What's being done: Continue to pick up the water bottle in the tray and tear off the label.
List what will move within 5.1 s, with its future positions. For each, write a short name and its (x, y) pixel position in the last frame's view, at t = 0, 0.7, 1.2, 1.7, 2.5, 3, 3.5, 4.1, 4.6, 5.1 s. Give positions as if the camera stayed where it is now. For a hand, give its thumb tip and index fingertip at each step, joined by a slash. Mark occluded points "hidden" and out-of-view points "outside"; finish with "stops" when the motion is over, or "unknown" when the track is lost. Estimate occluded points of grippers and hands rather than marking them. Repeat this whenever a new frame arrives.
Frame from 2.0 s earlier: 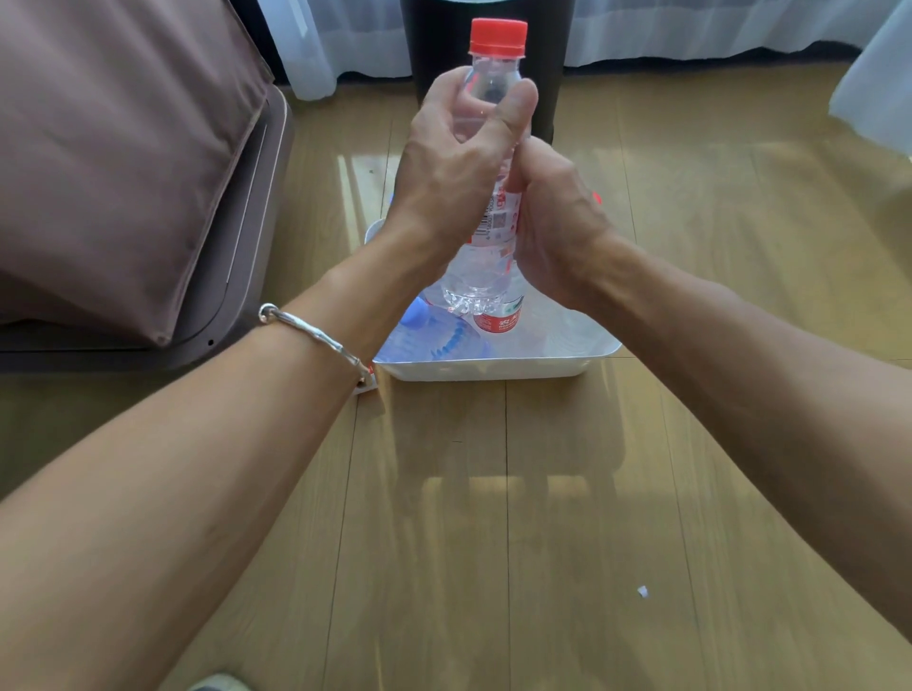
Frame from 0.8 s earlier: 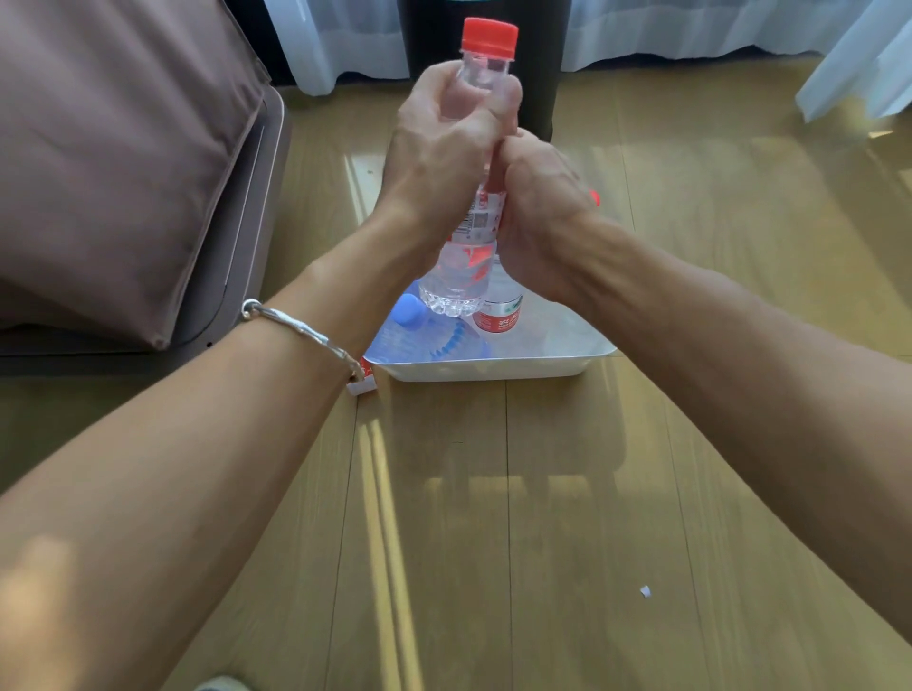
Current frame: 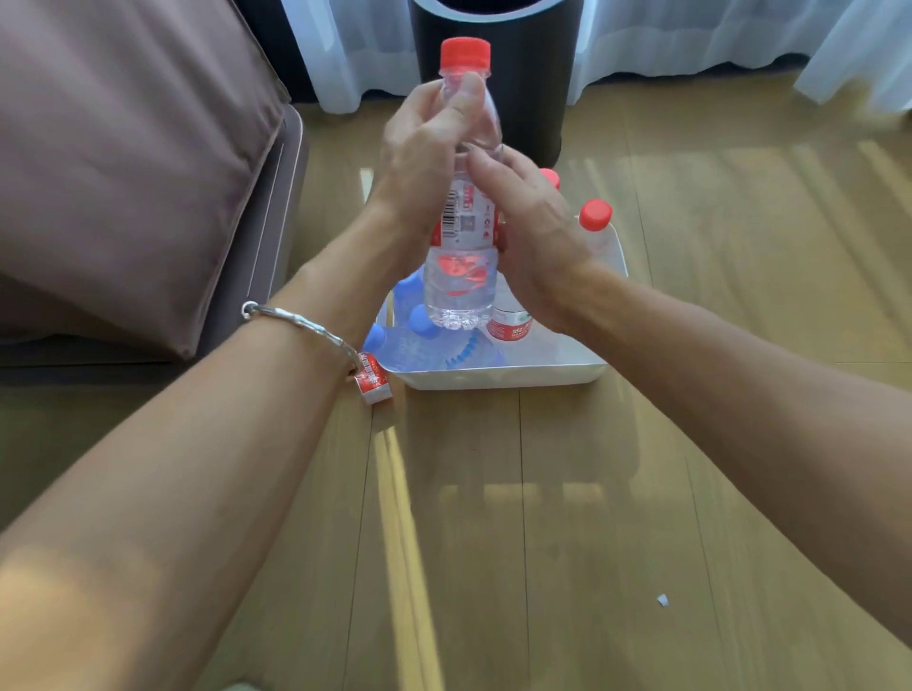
small clear red-capped water bottle: (463, 192) (492, 200) (489, 210) (479, 198) (480, 157) (454, 156) (464, 157) (479, 173) (464, 158) (469, 157)
narrow red and white label: (465, 214) (496, 235) (483, 248) (482, 229) (488, 186) (462, 176) (481, 195) (493, 201) (474, 187) (477, 197)
left hand: (474, 90)/(481, 117) (526, 106)/(527, 108) (518, 121)/(524, 128) (492, 102)/(491, 122) (488, 53)/(489, 81) (431, 43)/(447, 83) (450, 33)/(496, 65) (534, 73)/(473, 88) (501, 110)/(463, 85) (508, 127)/(482, 85)
right hand: (469, 165)/(444, 169) (482, 170)/(475, 155) (485, 189)/(474, 173) (466, 175)/(453, 179) (536, 159)/(520, 152) (495, 179)/(503, 203) (525, 153)/(474, 192) (505, 151)/(483, 174) (524, 182)/(512, 184) (492, 203)/(505, 215)

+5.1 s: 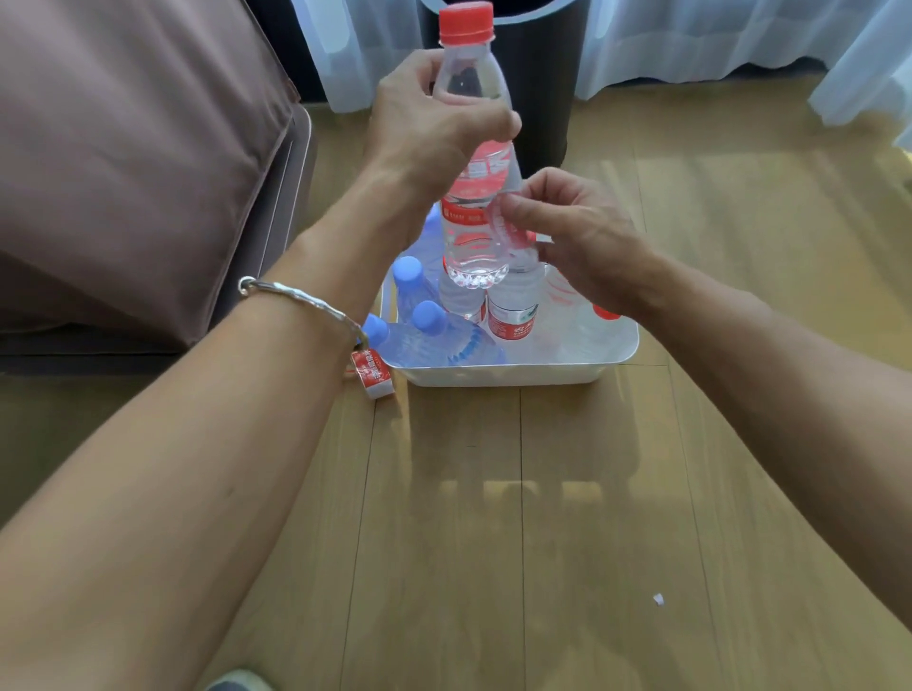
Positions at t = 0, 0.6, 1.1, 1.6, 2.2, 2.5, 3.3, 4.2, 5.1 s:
small clear red-capped water bottle: (475, 157) (484, 176) (484, 161) (528, 90) (460, 238) (444, 192) (452, 213) (552, 276) (540, 332)
narrow red and white label: (482, 195) (537, 237) (567, 274) (493, 322) (502, 232) (490, 174) (345, 287) hidden (340, 351)
left hand: (513, 128)/(488, 86) (511, 114)/(498, 103) (515, 70)/(506, 56) (576, 37)/(554, 31) (500, 185)/(503, 181) (473, 76)/(450, 98) (341, 261)/(341, 247) (523, 157)/(523, 210) (523, 237)/(506, 231)
right hand: (497, 202)/(509, 214) (510, 185)/(495, 219) (518, 228)/(503, 249) (469, 317)/(474, 336) (496, 196)/(487, 229) (446, 230)/(493, 145) (424, 264)/(452, 230) (517, 316)/(544, 252) (549, 259)/(548, 243)

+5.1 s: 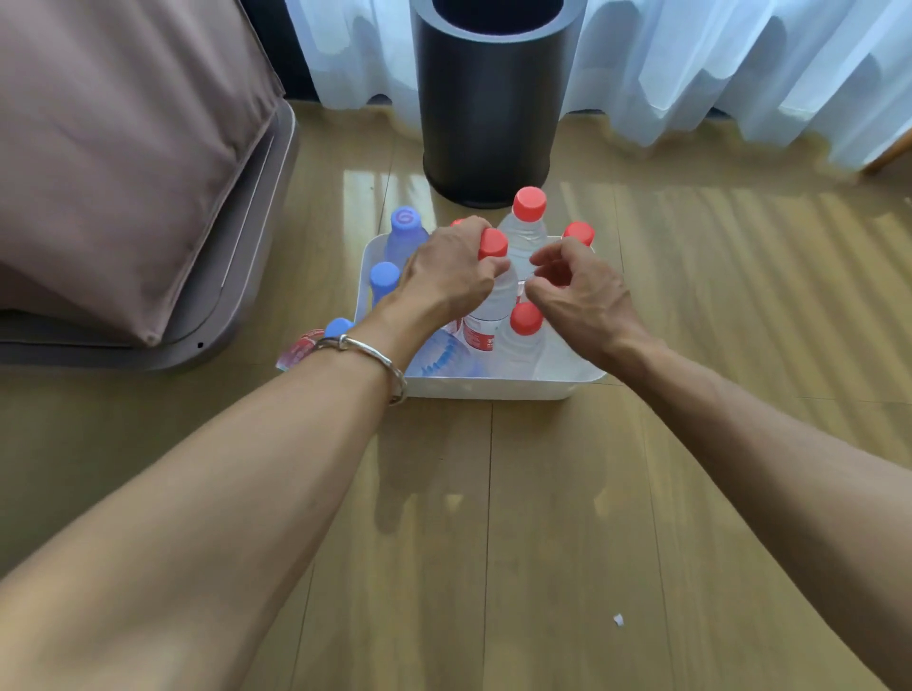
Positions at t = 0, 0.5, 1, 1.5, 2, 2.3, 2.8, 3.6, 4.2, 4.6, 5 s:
tall clear red-capped water bottle: (489, 295) (489, 159) (502, 120) (550, 158) (527, 156) (504, 153) (501, 189) (508, 162) (466, 183) (470, 189) (464, 193)
wide red and white Nongfu Spring label: (482, 332) (502, 224) (495, 212) (539, 214) (521, 223) (490, 224) (477, 250) (504, 216) (462, 252) (462, 256) (456, 259)
left hand: (504, 252)/(488, 245) outside/(441, 32) (490, 83)/(528, 140) (522, 176)/(545, 169) (528, 134)/(554, 187) (522, 135)/(508, 170) (528, 128)/(506, 204) (516, 127)/(507, 140) (511, 119)/(472, 130) (497, 132)/(492, 151) (491, 131)/(490, 157)
right hand: (529, 276)/(529, 259) (468, 258)/(488, 208) (501, 146)/(458, 179) (596, 140)/(511, 177) (570, 164)/(510, 195) (527, 157)/(494, 197) (519, 212)/(507, 250) (495, 169)/(487, 186) (489, 190)/(488, 190) (503, 197)/(498, 200) (488, 196)/(483, 193)

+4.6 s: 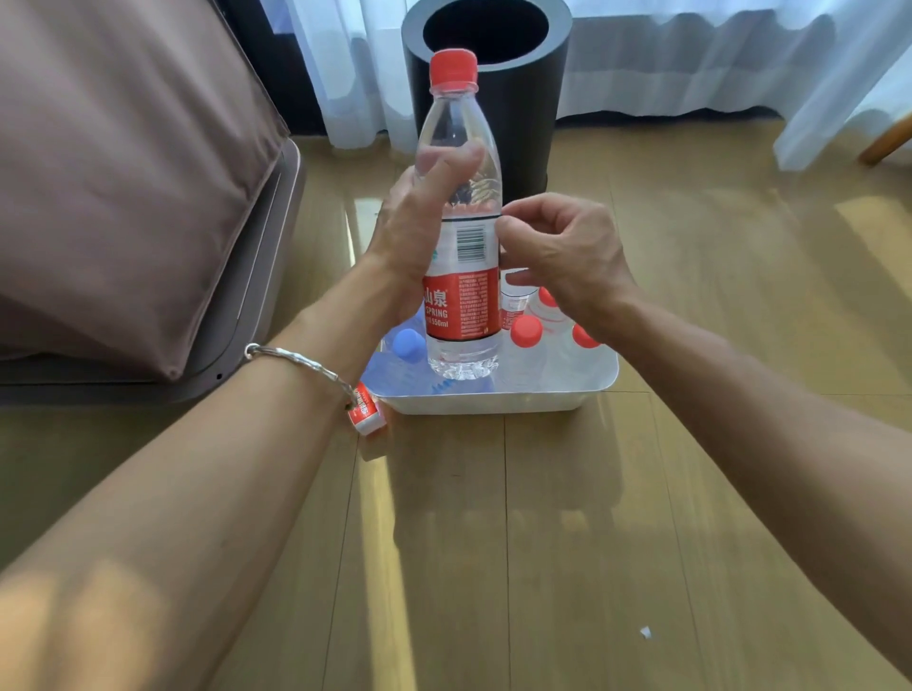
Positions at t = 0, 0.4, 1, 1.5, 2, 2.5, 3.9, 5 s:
tall clear red-capped water bottle: (460, 221) (455, 224) (465, 212) (457, 202) (462, 209) (459, 216) (449, 235) (444, 257)
wide red and white Nongfu Spring label: (462, 278) (457, 280) (469, 280) (468, 273) (475, 275) (476, 281) (463, 286) (457, 298)
left hand: (488, 160)/(485, 175) (481, 160)/(484, 181) (488, 153)/(456, 159) (482, 142)/(429, 154) (490, 146)/(433, 164) (484, 146)/(440, 170) (458, 141)/(437, 183) (444, 152)/(443, 206)
right hand: (498, 219)/(493, 222) (483, 219)/(479, 216) (438, 230)/(500, 206) (447, 223)/(492, 215) (455, 229)/(493, 234) (456, 231)/(493, 237) (465, 280)/(484, 245) (469, 287)/(480, 241)

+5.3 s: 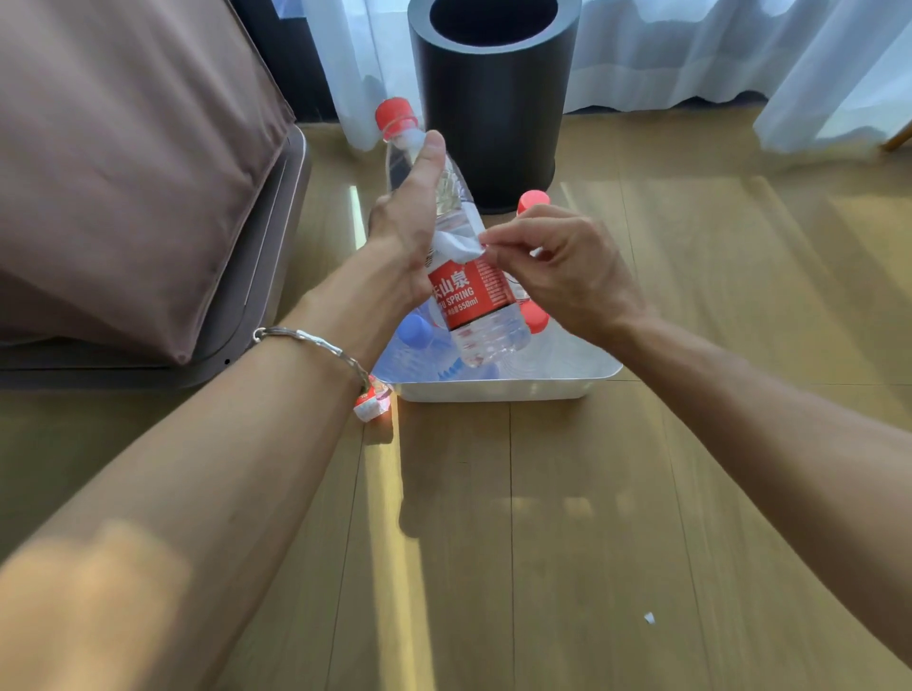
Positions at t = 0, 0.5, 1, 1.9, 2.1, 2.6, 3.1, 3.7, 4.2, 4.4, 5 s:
tall clear red-capped water bottle: (450, 239) (443, 246) (426, 241) (437, 228) (452, 224) (461, 221) (538, 220) (550, 249) (545, 221) (545, 198) (528, 241)
wide red and white Nongfu Spring label: (466, 278) (460, 279) (448, 272) (440, 273) (483, 259) (478, 286) (456, 287) (456, 261) (469, 264) (456, 240) (470, 259)
left hand: (441, 140)/(450, 196) (425, 144)/(427, 200) (427, 132)/(392, 200) (398, 139)/(362, 223) (431, 128)/(397, 203) (441, 126)/(412, 183) (485, 260)/(536, 210) (441, 239)/(503, 208) (503, 268)/(491, 270) (475, 225)/(480, 233) (510, 231)/(509, 239)
right hand: (484, 246)/(480, 237) (480, 244)/(488, 249) (478, 289)/(486, 225) (431, 303)/(446, 315) (514, 181)/(534, 244) (483, 201)/(506, 226) (499, 250)/(524, 207) (499, 217)/(525, 220) (505, 209)/(541, 187) (505, 188)/(541, 154) (492, 179)/(518, 188)

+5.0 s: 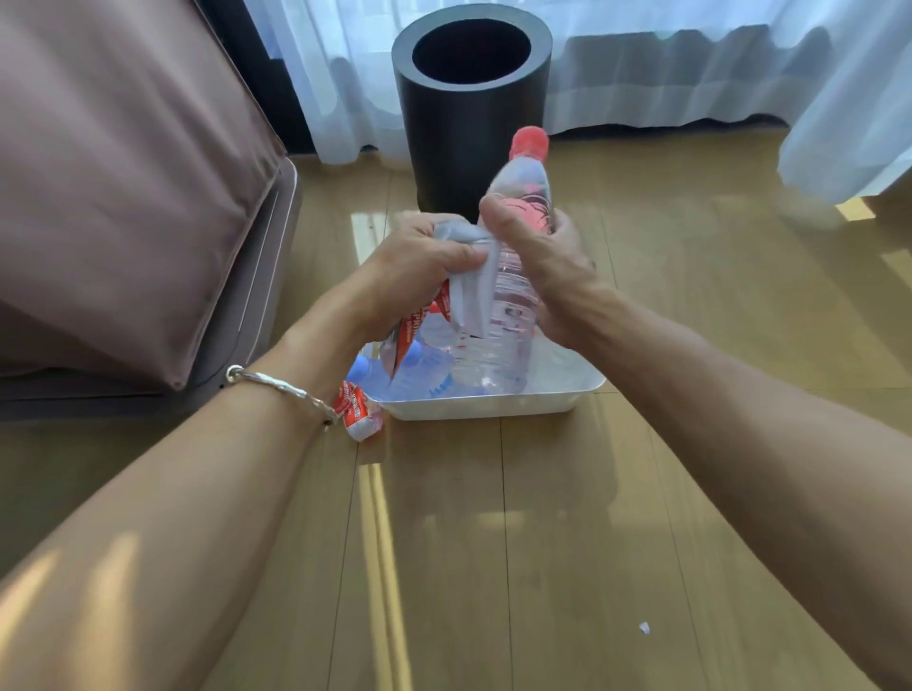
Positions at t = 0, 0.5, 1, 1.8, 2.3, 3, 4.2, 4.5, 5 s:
small clear red-capped water bottle: (511, 367) (511, 367) (511, 367) (511, 367) (511, 367) (493, 357) (514, 365) stops
tall clear red-capped water bottle: (509, 264) (547, 235) (518, 232) (501, 234) (534, 189) (523, 211) (487, 314) stops
wide red and white Nongfu Spring label: (450, 285) (468, 243) (295, 209) (362, 430) stops
tall red-capped water bottle with white, green and red label: hidden hidden hidden hidden hidden hidden (510, 264) (520, 258) (497, 116)
left hand: (490, 256)/(490, 263) (471, 200)/(495, 201) (315, 211)/(314, 234) (303, 374)/(324, 369) (412, 268)/(423, 271) (487, 355)/(481, 349) (446, 285)/(450, 270) (435, 268)/(439, 250) (527, 192)/(476, 133)
right hand: (472, 208)/(498, 215) (551, 144)/(521, 187) (483, 211)/(512, 169) (461, 225)/(521, 170) (492, 183)/(566, 139) (480, 208)/(552, 163) (503, 228)/(517, 213) (516, 204)/(532, 202) outside/(524, 19)

